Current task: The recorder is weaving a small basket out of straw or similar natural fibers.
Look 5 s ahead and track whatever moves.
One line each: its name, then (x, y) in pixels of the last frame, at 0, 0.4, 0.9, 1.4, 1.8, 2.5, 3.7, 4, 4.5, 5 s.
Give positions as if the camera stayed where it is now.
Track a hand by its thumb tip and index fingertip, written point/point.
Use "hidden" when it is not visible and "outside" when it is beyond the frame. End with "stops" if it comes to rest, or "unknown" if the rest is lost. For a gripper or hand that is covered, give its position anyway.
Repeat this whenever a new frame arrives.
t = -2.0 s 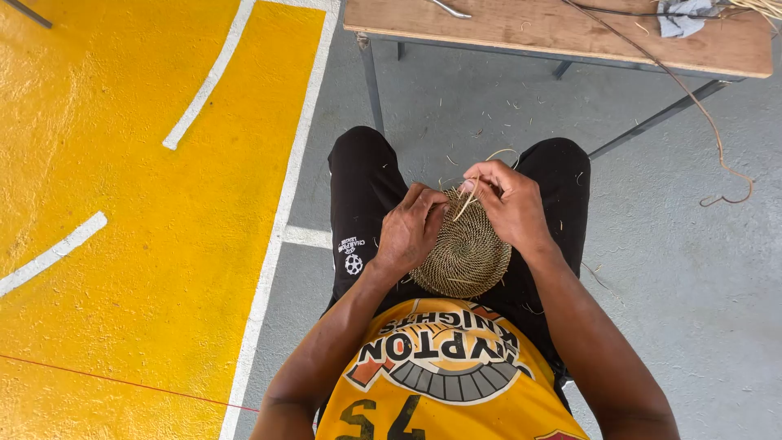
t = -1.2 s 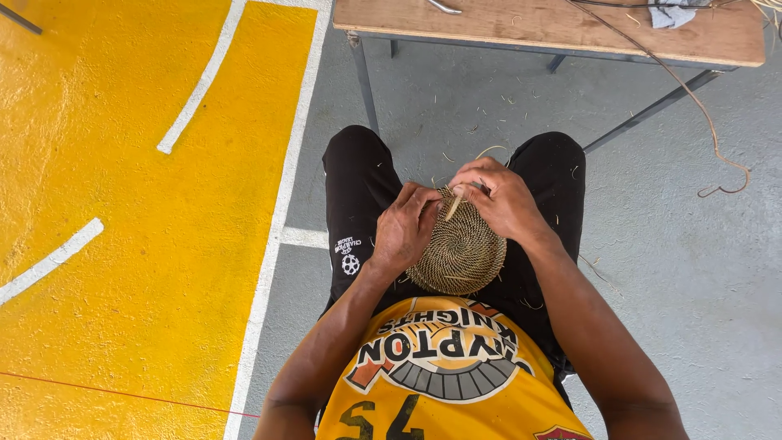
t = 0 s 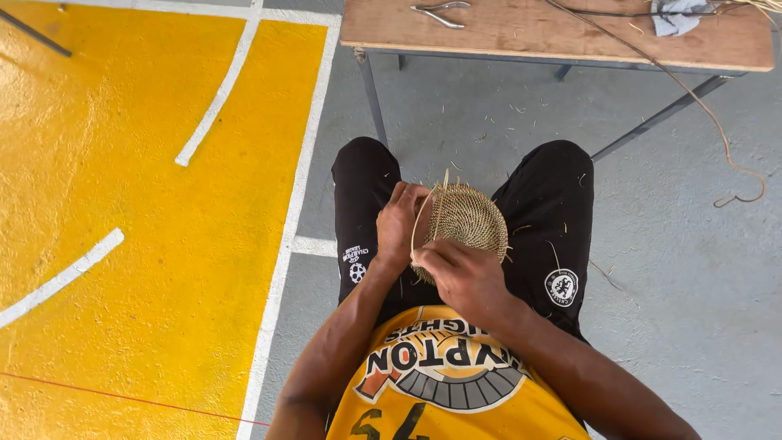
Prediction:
small round woven basket: (462, 229) (467, 228) (444, 249) (450, 251) (451, 254) (450, 253) (438, 258) (453, 240) (455, 253) (455, 254)
pale straw weaving strand: (423, 209) (417, 195) (429, 132) (463, 191) (440, 172) (454, 175) (477, 162) (433, 216) (448, 215) (460, 219)
left hand: (431, 197)/(426, 197) (436, 200)/(432, 198) (432, 207)/(428, 201) (431, 213)/(420, 210) (435, 216)/(423, 213) (433, 211)/(437, 204) (424, 213)/(425, 206) (425, 205)/(426, 200) (432, 216)/(431, 211) (432, 217)/(430, 214)
right hand: (428, 255)/(422, 252) (435, 239)/(426, 231) (466, 216)/(466, 207) (465, 211)/(473, 210) (469, 215)/(477, 213) (468, 218)/(471, 206) (437, 221)/(436, 213) (386, 307)/(382, 292) (457, 188)/(453, 178) (457, 194)/(460, 186)

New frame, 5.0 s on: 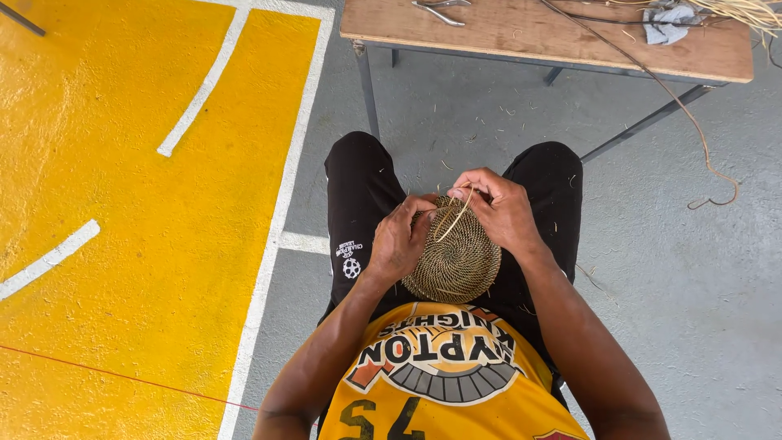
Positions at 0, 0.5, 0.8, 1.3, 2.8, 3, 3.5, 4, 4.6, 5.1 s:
small round woven basket: (452, 251) (453, 249) (453, 250) (449, 250) (439, 252) (441, 256) (436, 259) (432, 256) (453, 253) (453, 254)
pale straw weaving strand: (458, 216) (459, 212) (459, 211) (451, 200) (450, 171) (464, 146) (477, 166) (457, 194) (457, 215) (459, 220)
right hand: (456, 191)/(459, 183) (457, 194)/(458, 186) (459, 191)/(458, 184) (462, 190)/(461, 171) (451, 249)/(451, 241) (441, 220)/(444, 209) (431, 241)/(431, 227) (421, 227)/(416, 212) (459, 187)/(459, 178) (454, 197)/(454, 193)

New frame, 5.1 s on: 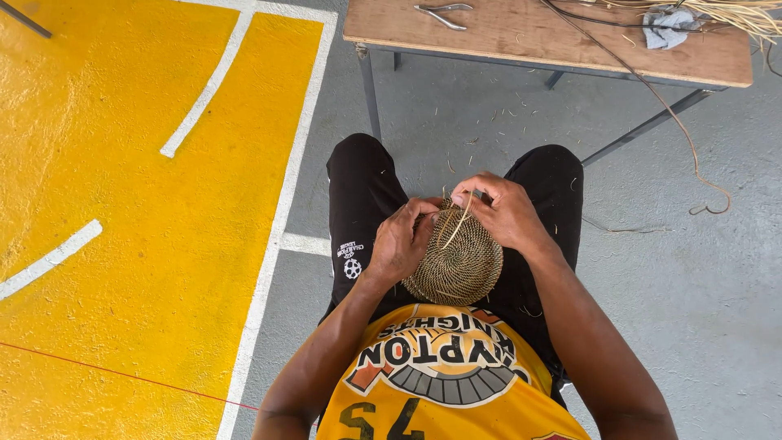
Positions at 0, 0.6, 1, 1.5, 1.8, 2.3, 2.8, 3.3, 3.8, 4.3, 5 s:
small round woven basket: (455, 254) (436, 255) (453, 244) (449, 240) (444, 247) (445, 253) stops
pale straw weaving strand: (461, 220) (450, 193) (441, 220) (433, 227) (474, 180) (494, 223) (480, 216) (485, 215) (491, 219) (467, 211) (469, 218)
left hand: (433, 216)/(432, 213) (433, 210)/(434, 206) (431, 212)/(428, 209) (426, 202)/(420, 203) (442, 208)/(439, 202) (425, 213)/(422, 207) (426, 204)/(428, 195) (442, 209)/(415, 210) (448, 212)/(423, 201) (437, 209)/(440, 198) (443, 215)/(432, 213)
right hand: (456, 198)/(456, 193) (440, 236)/(441, 224) (431, 265)/(429, 258) (431, 288)/(427, 270) (495, 209)/(496, 198) (471, 221)/(470, 205) (477, 227)/(457, 208) (478, 226)/(465, 207) (475, 227)/(471, 208) (474, 224)/(479, 205) (471, 226)/(470, 214)

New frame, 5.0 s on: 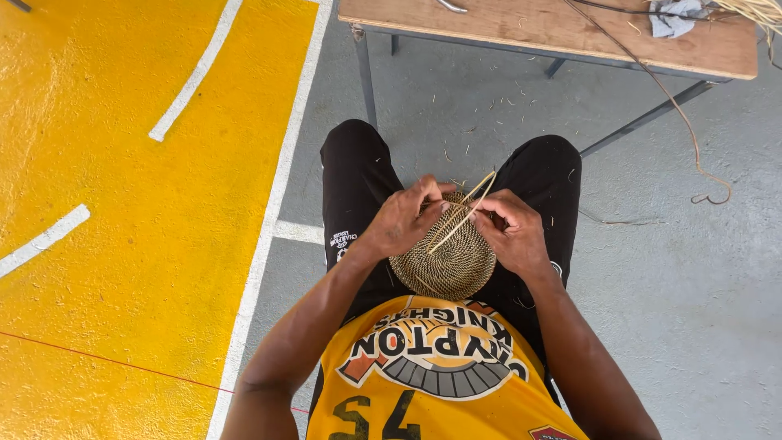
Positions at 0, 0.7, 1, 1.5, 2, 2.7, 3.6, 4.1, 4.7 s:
small round woven basket: (445, 248) (437, 250) (445, 246) (443, 239) (378, 199) (417, 238) (421, 248) stops
pale straw weaving strand: (470, 209) (493, 153) (508, 129) (467, 117) (437, 89) (483, 130) (497, 142) (506, 150) (490, 141)
left hand: (444, 205)/(433, 203) (437, 202)/(441, 199) (439, 203)/(446, 195) (425, 200)/(453, 187) (378, 155)/(392, 144) (419, 192)/(450, 188) (429, 205)/(459, 203) (444, 215)/(465, 207) (440, 210)/(457, 202)
right hand: (472, 217)/(471, 205) (453, 212)/(456, 210) (466, 186)/(467, 183) (478, 176)/(479, 167) (506, 200)/(499, 197) (459, 222)/(480, 237) (467, 245)/(477, 266) (468, 224)/(474, 230) (461, 199)/(460, 188)

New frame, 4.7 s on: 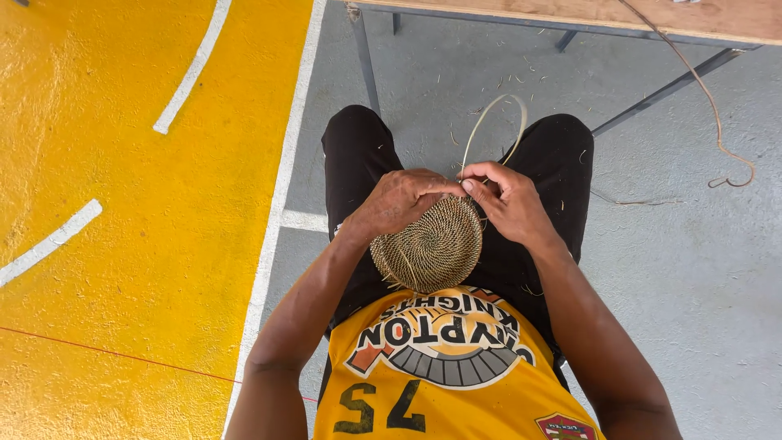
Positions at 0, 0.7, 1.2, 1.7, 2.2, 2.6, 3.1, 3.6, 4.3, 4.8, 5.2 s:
small round woven basket: (428, 241) (427, 240) (428, 232) (431, 230) (436, 227) (446, 205) (444, 234) (444, 232) (447, 232) stops
pale straw weaving strand: (495, 125) (503, 117) (479, 112) (444, 102) (435, 127) (535, 218) (487, 221) (505, 188) (529, 218) (530, 215) (508, 217)
small blue-handled awl: hidden hidden hidden hidden hidden (632, 279) (569, 236) (535, 213) hidden hidden hidden
left hand: (443, 198)/(461, 189) (439, 199)/(462, 180) (426, 186)/(455, 176) (424, 173)/(443, 148) (427, 179)/(443, 153) (427, 163)/(444, 144) (441, 189)/(446, 175) (439, 185)/(440, 180) (447, 189)/(444, 184) stops
right hand: (465, 186)/(464, 174) (466, 161)/(470, 163) (475, 172)/(476, 167) (443, 176)/(447, 170) (443, 184)/(440, 171) (652, 252)/(652, 246) (487, 168)/(481, 153) (533, 139)/(529, 136) (479, 167)/(478, 159) (480, 171)/(479, 162) (475, 177)/(474, 162)

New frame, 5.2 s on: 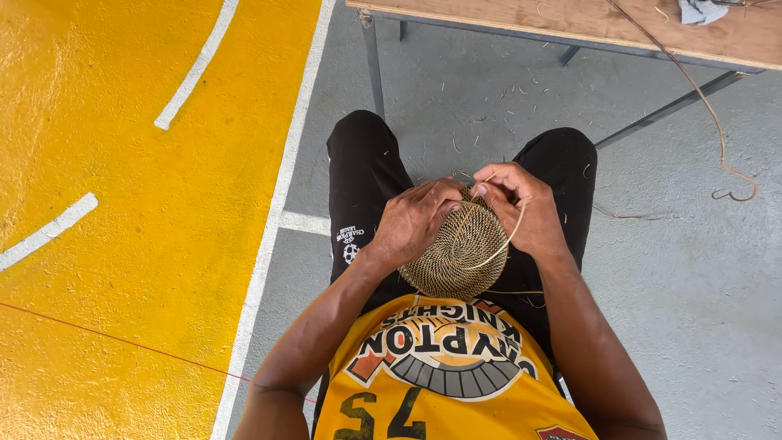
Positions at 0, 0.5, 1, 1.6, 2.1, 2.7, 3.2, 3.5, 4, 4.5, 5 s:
small round woven basket: (456, 246) (454, 247) (452, 246) (456, 243) (444, 247) (451, 247) (441, 246) (435, 244) (437, 234) (450, 243) (450, 242)
pale straw weaving strand: (513, 230) (547, 215) (517, 219) (510, 214) (514, 200) (502, 131) (468, 134) (459, 150) (446, 157) (453, 224) (502, 210)
left hand: (456, 205)/(452, 195) (457, 211)/(453, 200) (455, 208)/(451, 199) (451, 214)/(440, 206) (445, 202)/(454, 190) (445, 207)/(470, 190) (432, 202)/(453, 185) (429, 201)/(450, 183) (425, 191)/(444, 175) (444, 200)/(450, 179) (448, 202)/(450, 188)
right hand: (481, 189)/(480, 174) (477, 198)/(478, 176) (486, 190)/(493, 161) (476, 207)/(489, 206) (459, 219)/(472, 203) (475, 179)/(476, 179) (458, 205)/(462, 200) (453, 223)/(459, 231) (452, 240)/(439, 237) (467, 178)/(465, 159) (477, 180)/(475, 172)

